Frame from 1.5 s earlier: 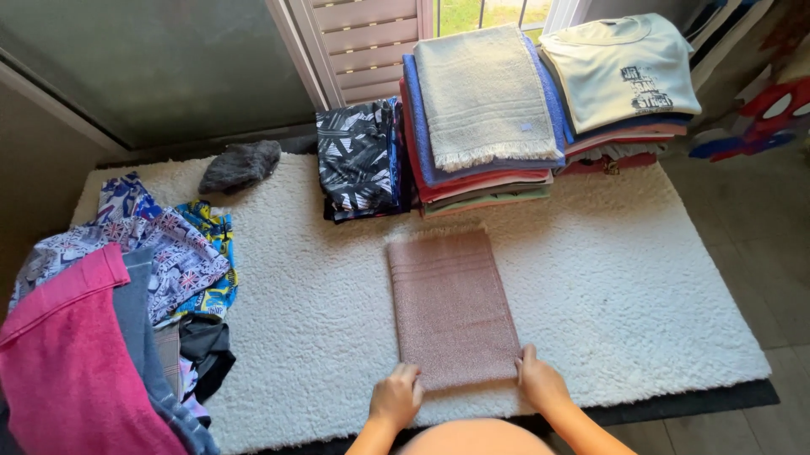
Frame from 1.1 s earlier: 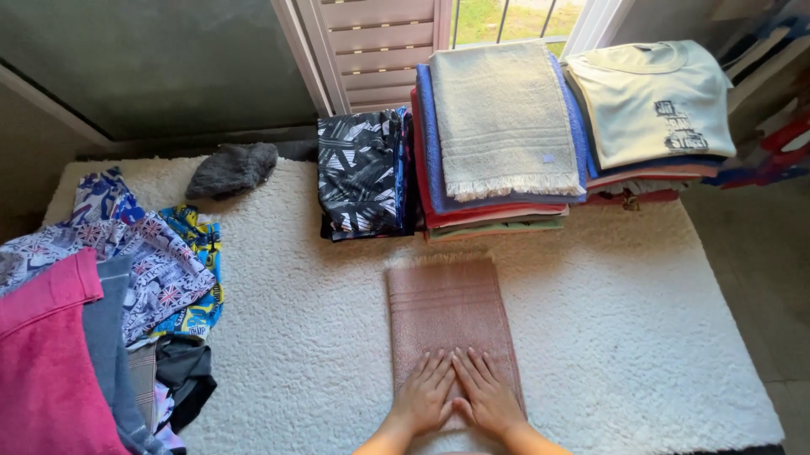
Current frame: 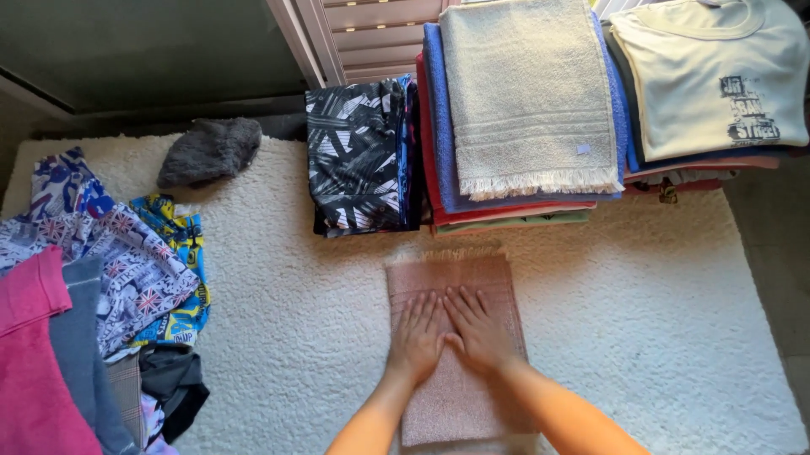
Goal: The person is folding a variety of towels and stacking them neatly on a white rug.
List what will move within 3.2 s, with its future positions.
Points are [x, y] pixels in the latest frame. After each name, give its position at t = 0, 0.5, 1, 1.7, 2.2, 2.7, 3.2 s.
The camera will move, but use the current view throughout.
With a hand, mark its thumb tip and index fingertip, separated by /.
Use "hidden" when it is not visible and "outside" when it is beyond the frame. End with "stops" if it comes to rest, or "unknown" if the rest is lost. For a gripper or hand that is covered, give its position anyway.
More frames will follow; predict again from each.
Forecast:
folded pink fringed towel: [459, 346] [459, 346] [459, 346] [471, 369] outside [607, 25] [518, 93]
left hand: [446, 333]/[440, 300] [440, 321]/[403, 288] [424, 411]/[404, 372] [416, 418]/[413, 415] outside/[450, 450] [512, 126]/[514, 111] [467, 170]/[468, 159]
right hand: [443, 336]/[443, 298] [470, 305]/[494, 272] [510, 389]/[526, 360] [547, 412]/[549, 380] outside/[699, 448] [774, 89]/[802, 41] [600, 153]/[604, 149]

